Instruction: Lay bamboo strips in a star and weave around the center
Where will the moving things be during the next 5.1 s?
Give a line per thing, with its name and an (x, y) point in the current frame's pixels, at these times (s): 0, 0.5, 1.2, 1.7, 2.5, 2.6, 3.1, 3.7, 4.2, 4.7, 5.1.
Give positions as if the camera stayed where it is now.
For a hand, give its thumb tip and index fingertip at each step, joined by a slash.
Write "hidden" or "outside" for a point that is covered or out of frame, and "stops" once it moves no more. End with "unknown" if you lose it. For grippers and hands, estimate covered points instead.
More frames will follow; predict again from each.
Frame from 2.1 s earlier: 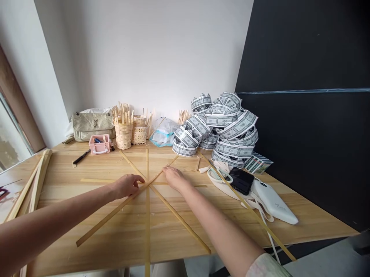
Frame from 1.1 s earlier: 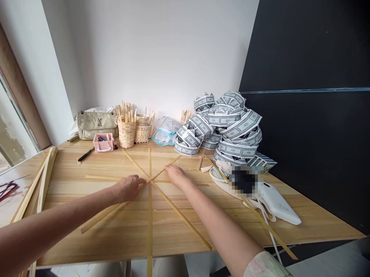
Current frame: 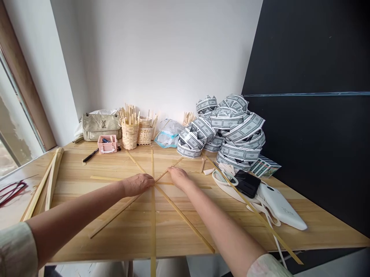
thin bamboo strip: (150, 186) (148, 186) (150, 185) (150, 185) (150, 186) (150, 185) (141, 194) stops
flat yellow bamboo strip: hidden hidden hidden hidden hidden hidden hidden hidden (4, 246) (13, 250) (18, 245)
left hand: (149, 185)/(149, 191) (150, 185)/(149, 189) (150, 184)/(149, 191) (145, 192)/(156, 191) (144, 194)/(154, 195) (145, 192)/(153, 195) (27, 195)/(32, 202) outside outside outside outside
right hand: (173, 175)/(166, 171) (159, 183)/(153, 184) (168, 181)/(160, 173) (167, 182)/(160, 175) (166, 182)/(158, 179) (166, 181)/(159, 180) (134, 189)/(124, 189) outside outside outside outside/(29, 266)

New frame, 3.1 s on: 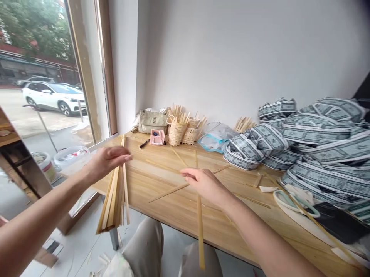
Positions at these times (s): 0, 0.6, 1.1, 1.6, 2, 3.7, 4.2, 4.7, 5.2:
flat yellow bamboo strip: hidden hidden (118, 182) (122, 186) (124, 184) (114, 193) (143, 190) (173, 187) (203, 183)
long pale bamboo strip: hidden hidden hidden (104, 189) (104, 187) (97, 191) (129, 175) (178, 151) (199, 130)
left hand: (133, 156)/(131, 162) (113, 207)/(106, 198) (105, 206)/(105, 201) (101, 206)/(107, 201) (105, 203)/(107, 206) (88, 231)/(81, 239) unknown
right hand: (189, 175)/(178, 173) (118, 222)/(115, 225) (117, 214)/(116, 221) (126, 210)/(123, 215) (122, 206)/(123, 200) (91, 251)/(91, 248) unknown

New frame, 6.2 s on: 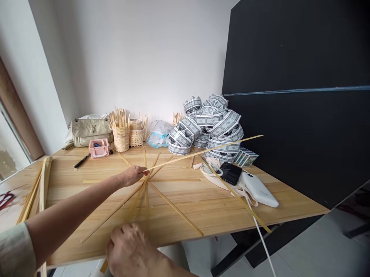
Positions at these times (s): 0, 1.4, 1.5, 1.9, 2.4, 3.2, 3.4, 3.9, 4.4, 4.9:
long pale bamboo strip: (194, 154) (200, 166) (200, 169) (199, 173) (198, 182) (216, 169) (192, 172) (154, 175) (149, 175) (149, 178)
left hand: (142, 174)/(150, 176) (146, 177)/(149, 180) (146, 177)/(150, 180) (145, 178)/(150, 180) (144, 182)/(151, 182) (144, 184)/(149, 185) (145, 184)/(149, 187) (146, 186)/(146, 189) (130, 172)/(133, 170) (120, 173)/(123, 175)
right hand: (101, 266)/(114, 253) (120, 240)/(122, 240) (121, 240)/(122, 240) (122, 243)/(122, 241) (163, 184)/(159, 186) (204, 167)/(199, 167) (180, 168)/(174, 166) (149, 171)/(145, 170) (145, 173)/(141, 171) (167, 182)/(162, 181)

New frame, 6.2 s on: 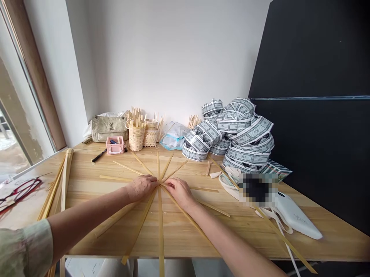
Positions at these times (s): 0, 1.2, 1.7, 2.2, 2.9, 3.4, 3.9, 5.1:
right hand: (168, 186)/(164, 186) (168, 186)/(163, 186) (169, 185)/(164, 185) (169, 185)/(164, 185) (169, 185)/(165, 187) (180, 191)/(174, 191) unknown

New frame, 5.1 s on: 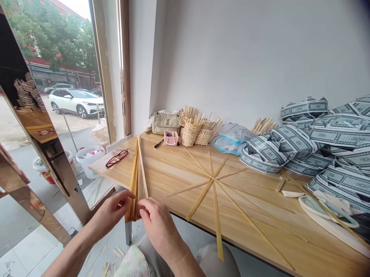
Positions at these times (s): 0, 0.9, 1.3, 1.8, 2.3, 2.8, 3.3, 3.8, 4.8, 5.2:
left hand: (130, 204)/(135, 201) (127, 200)/(126, 196) (128, 207)/(125, 205) (129, 209)/(132, 199) (131, 211)/(134, 201) (131, 211)/(136, 202) (131, 208)/(136, 201) (123, 198)/(129, 191) (128, 202)/(134, 199) (141, 231)/(145, 203)
right hand: (146, 209)/(136, 209) (132, 209)/(128, 210) (134, 219)/(132, 214) (138, 216)/(134, 207) (134, 211)/(132, 207) (135, 209)/(135, 203) (133, 209)/(135, 204) (137, 205)/(132, 207) (145, 193)/(134, 189) (138, 194)/(130, 193)

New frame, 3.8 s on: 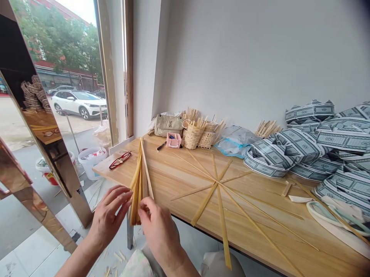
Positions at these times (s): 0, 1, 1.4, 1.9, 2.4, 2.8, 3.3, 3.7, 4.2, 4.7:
narrow bamboo strip: hidden hidden hidden hidden hidden hidden (138, 184) (139, 182) (143, 182) (137, 173)
left hand: (129, 201)/(134, 194) (133, 205)/(139, 202) (146, 235)/(150, 206) (147, 233)/(149, 214) (139, 218)/(143, 202) (133, 202)/(138, 186) (133, 194)/(135, 191) (135, 192)/(142, 190) (135, 186)/(137, 176) (138, 184)/(140, 178)
right hand: (142, 208)/(137, 210) (150, 196)/(139, 192) (143, 197)/(135, 196) (141, 203)/(133, 205) (151, 191)/(145, 187) (145, 198)/(138, 193) (141, 196)/(138, 200) (141, 188)/(141, 196) (144, 202)/(145, 200) (130, 207)/(127, 201)

